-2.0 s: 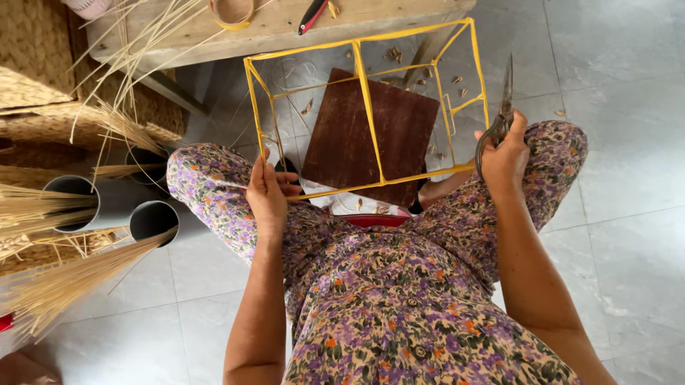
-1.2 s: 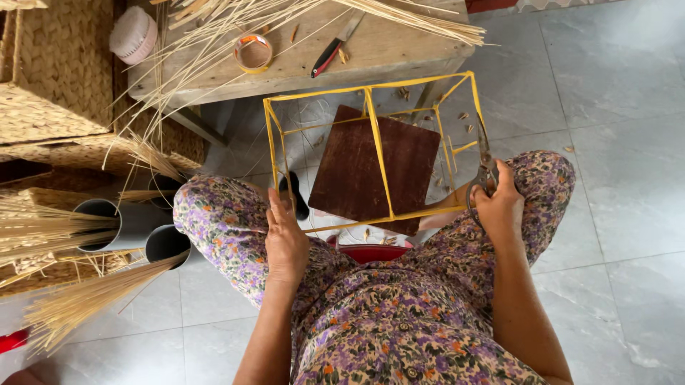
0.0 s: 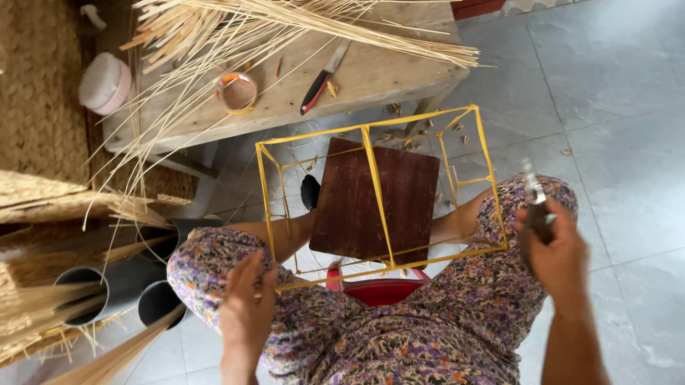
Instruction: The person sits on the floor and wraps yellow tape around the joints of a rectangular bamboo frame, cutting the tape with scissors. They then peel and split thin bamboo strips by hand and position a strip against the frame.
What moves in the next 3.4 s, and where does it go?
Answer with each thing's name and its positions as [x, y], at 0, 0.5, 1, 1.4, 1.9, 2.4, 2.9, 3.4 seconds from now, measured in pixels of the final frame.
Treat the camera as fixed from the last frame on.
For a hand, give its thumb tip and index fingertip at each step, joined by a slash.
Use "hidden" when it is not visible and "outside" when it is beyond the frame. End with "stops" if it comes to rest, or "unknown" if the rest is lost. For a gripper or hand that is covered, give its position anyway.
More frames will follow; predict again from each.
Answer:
metal scissors: [536, 209] [442, 86] [378, 71] stops
bundle of thin bamboo sticks: [359, 32] [359, 32] [326, 21] [322, 31] [317, 30] [306, 29] [293, 28] [292, 34]
left hand: [272, 269]/[259, 252] [270, 179]/[269, 169] [270, 183]/[269, 172] [274, 184]/[273, 173] [280, 186]/[277, 175] [286, 190]/[282, 178] stops
right hand: [522, 225]/[539, 194] [450, 110]/[444, 81] [383, 60]/[380, 42] [385, 51]/[389, 38] [382, 60]/[389, 44] [376, 57]/[383, 45] [364, 57]/[371, 52] [368, 61]/[375, 58]

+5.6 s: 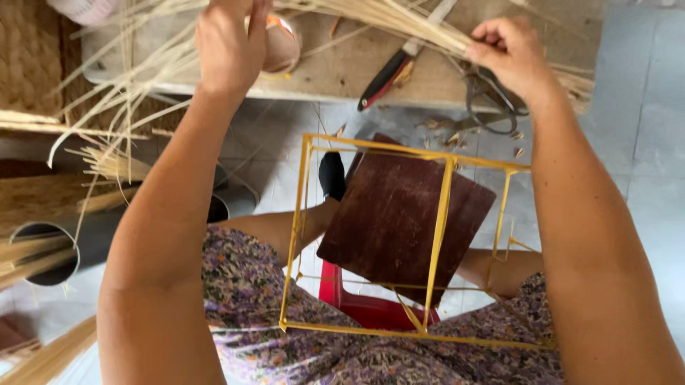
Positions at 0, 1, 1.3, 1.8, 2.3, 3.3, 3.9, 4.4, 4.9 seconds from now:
bundle of thin bamboo sticks: [412, 24] [392, 33] [400, 38] [401, 39] [392, 34] [491, 304] stops
wide dried tan strip: hidden hidden hidden hidden outside [661, 349] outside outside outside
left hand: [256, 10]/outside outside outside outside outside [609, 352]/[607, 311] outside outside outside
right hand: [468, 50]/[476, 35] [451, 71]/[455, 50] [446, 73]/[451, 55] [445, 72]/[449, 56] [445, 66]/[449, 50] outside outside outside outside

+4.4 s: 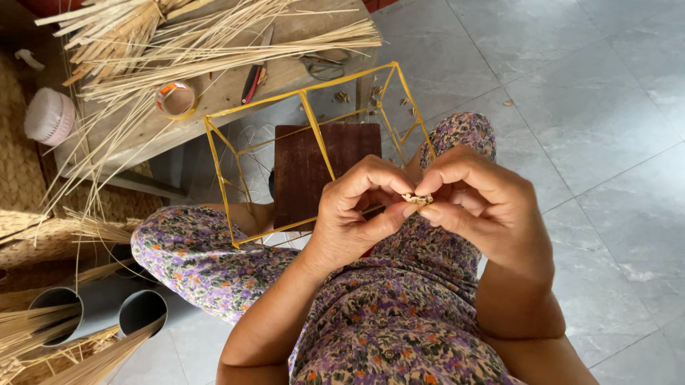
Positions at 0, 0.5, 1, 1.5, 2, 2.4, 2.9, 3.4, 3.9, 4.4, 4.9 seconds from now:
wide dried tan strip: [418, 199] [411, 203] [397, 186] [389, 184] [370, 165] [367, 166] [368, 164] [356, 168] [355, 182] [356, 173] [357, 173]
thin pale fibre strip: hidden hidden [479, 135] [445, 177] [468, 149] [506, 140] [500, 202] [470, 116] [413, 111] [432, 113] [438, 118]
left hand: [413, 212]/[409, 189] [412, 207]/[407, 199] [399, 203]/[389, 181] [376, 180]/[382, 164] [368, 161]/[382, 153] [353, 156]/[367, 151] [393, 176]/[395, 176] [376, 168]/[384, 160] [388, 176]/[395, 170] [389, 174]/[396, 168] [399, 176]/[401, 167]
right hand: [429, 208]/[427, 191] [422, 197]/[425, 190] [474, 147]/[463, 143] [423, 173]/[424, 166] [446, 163]/[444, 148] [449, 157]/[445, 156] [394, 187]/[405, 174] [453, 163]/[447, 166] [410, 179]/[416, 172] [406, 181]/[413, 174] [412, 177]/[416, 172]

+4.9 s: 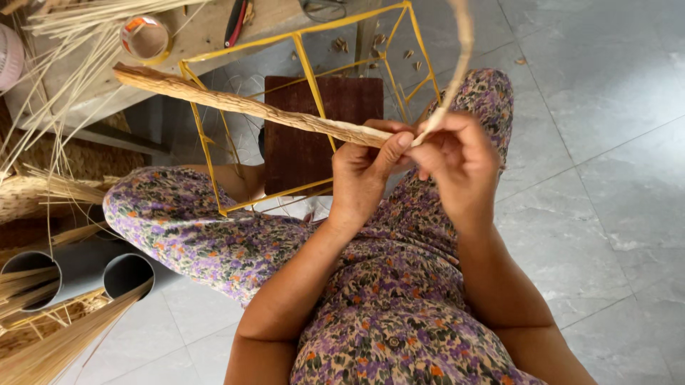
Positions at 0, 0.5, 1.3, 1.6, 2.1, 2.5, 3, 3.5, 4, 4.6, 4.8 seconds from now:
wide dried tan strip: [359, 134] [360, 138] [286, 125] [359, 145] [383, 133] [371, 136] [379, 133] [391, 123] [424, 113] [421, 151] [338, 130]
thin pale fibre strip: [460, 70] [469, 103] [595, 145] [566, 139] [457, 124] [439, 122] [421, 126] [430, 118] [440, 111] [507, 27] [595, 91]
left hand: [407, 139]/[409, 128] [407, 144]/[409, 135] [330, 114]/[335, 118] [410, 184]/[413, 181] [393, 160]/[387, 151] [385, 149]/[383, 143] [393, 152]/[386, 153] [386, 164]/[387, 159] [410, 162]/[411, 163] [354, 206]/[358, 210] [306, 188]/[320, 194]
right hand: [423, 141]/[427, 134] [433, 139]/[434, 132] [666, 140]/[654, 147] [534, 146]/[515, 143] [398, 160]/[410, 153] [401, 151]/[405, 146] [403, 146]/[408, 140] [414, 133]/[414, 127] [422, 124]/[420, 117] [529, 51]/[523, 60] [653, 24]/[619, 46]

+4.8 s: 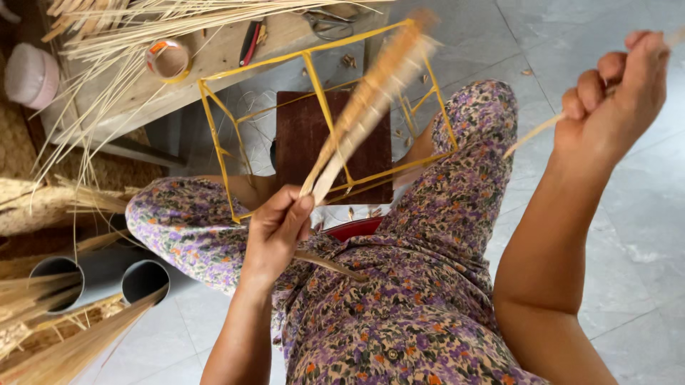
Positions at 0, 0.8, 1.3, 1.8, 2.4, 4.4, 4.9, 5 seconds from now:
wide dried tan strip: [342, 144] [369, 113] [336, 69] [272, 84] [315, 135] [244, 136] [260, 116] [260, 113]
thin pale fibre strip: [589, 105] [443, 133] [427, 132] [436, 175] [405, 173] hidden hidden hidden
left hand: [312, 200]/[325, 205] [373, 123]/[372, 107] [324, 43]/[341, 44] [208, 44]/[230, 42] [320, 153]/[329, 152] [251, 151]/[278, 145] [272, 150]/[302, 150] [283, 151]/[306, 149]
right hand: [640, 42]/[610, 62] [367, 139]/[365, 130] [364, 143]/[362, 138] [385, 180]/[392, 179] [339, 207]/[351, 232] unknown

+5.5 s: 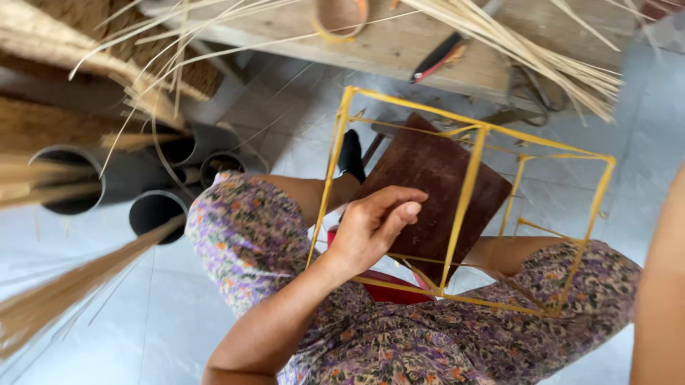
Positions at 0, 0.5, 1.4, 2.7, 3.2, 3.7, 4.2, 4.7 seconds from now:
yellow taped rectangular frame: [460, 206] [460, 206] [469, 215] [472, 193] [429, 173] [413, 171] [390, 169] [386, 164]
dark brown square wooden stool: [428, 200] [428, 200] [428, 200] [427, 179] [390, 174] [385, 170] [377, 171] [371, 171]
left hand: [417, 208]/[421, 195] [433, 196]/[433, 183] [268, 219]/[278, 206] [416, 232]/[414, 230] [327, 193]/[344, 181] [331, 197]/[344, 201] [321, 199]/[337, 185] [361, 242]/[359, 232]
right hand: [575, 39]/[587, 3] [612, 152]/[621, 129] [591, 262]/[589, 240] [596, 229]/[592, 211] [560, 208]/[554, 188] [553, 193]/[546, 172] [535, 183]/[530, 163] [514, 182]/[515, 160]

